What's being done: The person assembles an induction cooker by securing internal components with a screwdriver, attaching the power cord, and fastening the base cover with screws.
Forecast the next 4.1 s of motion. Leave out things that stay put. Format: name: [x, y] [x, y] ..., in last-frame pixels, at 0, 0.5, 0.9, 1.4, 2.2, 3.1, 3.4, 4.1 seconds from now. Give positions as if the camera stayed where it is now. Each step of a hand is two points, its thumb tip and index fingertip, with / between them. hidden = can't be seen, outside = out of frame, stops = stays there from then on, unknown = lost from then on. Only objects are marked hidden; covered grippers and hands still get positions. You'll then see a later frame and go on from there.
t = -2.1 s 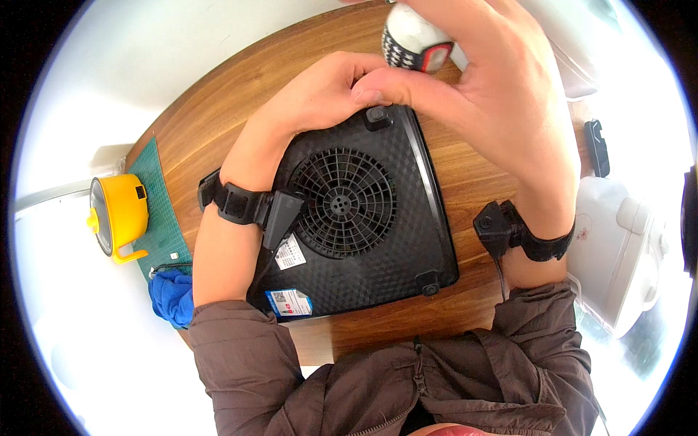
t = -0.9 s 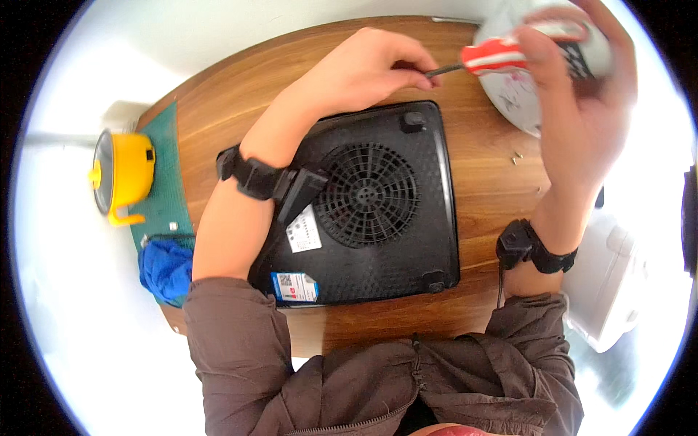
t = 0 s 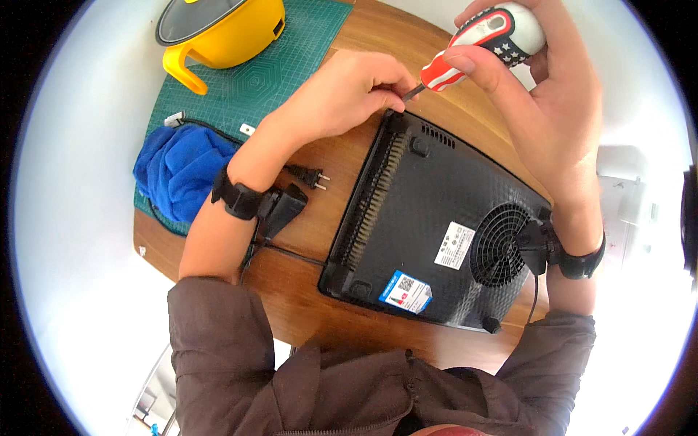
stars-and-stripes handled screwdriver: [469, 57] [437, 51] [437, 62] [417, 76] [424, 82] [439, 87] [438, 84] [586, 95]
left hand: [399, 106]/[406, 91] [400, 110]/[412, 101] [399, 110]/[411, 103] [394, 105]/[403, 101] [398, 105]/[405, 102] [400, 105]/[407, 102] [399, 104]/[407, 101] [389, 106]/[401, 106]
right hand: [452, 60]/outside [405, 59]/outside [432, 84]/[434, 3] [455, 92]/[406, 32] [457, 91]/[421, 17] [475, 80]/[446, 14] [468, 80]/[466, 36] [643, 119]/[636, 99]

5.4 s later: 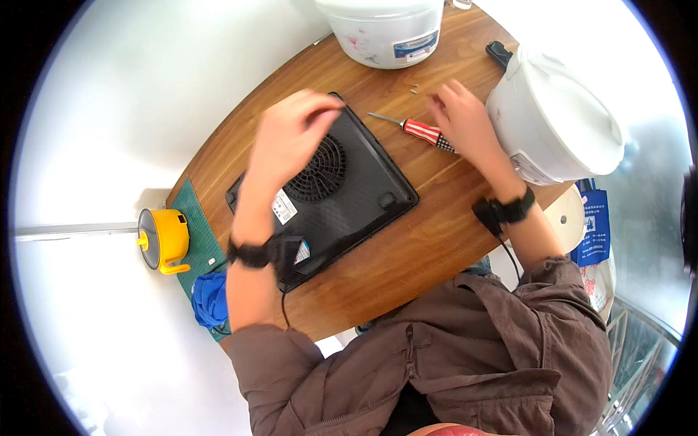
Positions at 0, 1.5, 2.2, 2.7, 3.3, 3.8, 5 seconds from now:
small silver screw: [416, 86] [341, 106] [306, 102] hidden hidden hidden hidden
small silver screw: [413, 92] [412, 196] hidden hidden hidden hidden hidden
left hand: [331, 114]/[335, 105] [334, 103]/[331, 101] [304, 97]/[298, 94] [319, 85]/[322, 81] [317, 92]/[322, 88] stops
right hand: [433, 106]/[434, 97] [419, 197]/[417, 193] [423, 202]/[419, 199] [421, 204]/[417, 199] stops

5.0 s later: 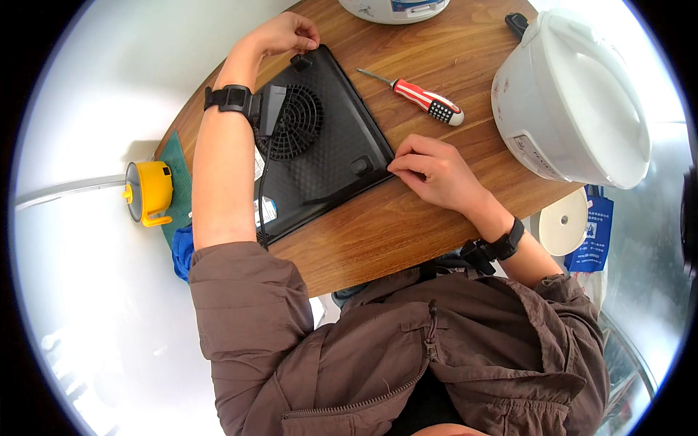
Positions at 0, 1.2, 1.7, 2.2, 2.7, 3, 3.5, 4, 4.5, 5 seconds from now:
left hand: [313, 46]/[314, 44] [309, 46]/[295, 40] [313, 45]/[304, 39] [317, 45]/[310, 39] [320, 45]/[319, 47] [313, 48]/[312, 47] [311, 45]/[304, 40] [312, 45]/[311, 46] [323, 54]/[315, 52] [330, 52]/[318, 47]
right hand: [399, 173]/[398, 168] [399, 174]/[398, 170] [400, 175]/[397, 169] [402, 175]/[398, 169] [401, 174]/[398, 169] [401, 174]/[398, 169] [400, 173]/[397, 169] [401, 169]/[397, 166] [417, 152]/[410, 146] [440, 110]/[438, 82]

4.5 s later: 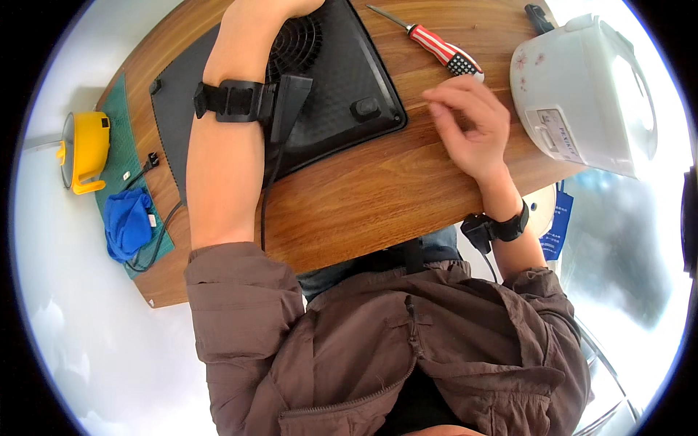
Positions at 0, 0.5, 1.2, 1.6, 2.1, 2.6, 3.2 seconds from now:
stars-and-stripes handled screwdriver: [431, 43] [431, 38] [472, 110] [459, 105] [448, 86] [462, 91] outside
small silver screw: [398, 118] [398, 118] [350, 142] [342, 140] [349, 140] [348, 147] hidden
left hand: outside outside outside outside outside outside [356, 66]/[353, 27]
right hand: [432, 104]/[429, 95] [456, 68]/[462, 40] [509, 118]/[575, 64] [490, 107]/[547, 45] [454, 70]/[477, 2] [467, 87]/[526, 1] unknown

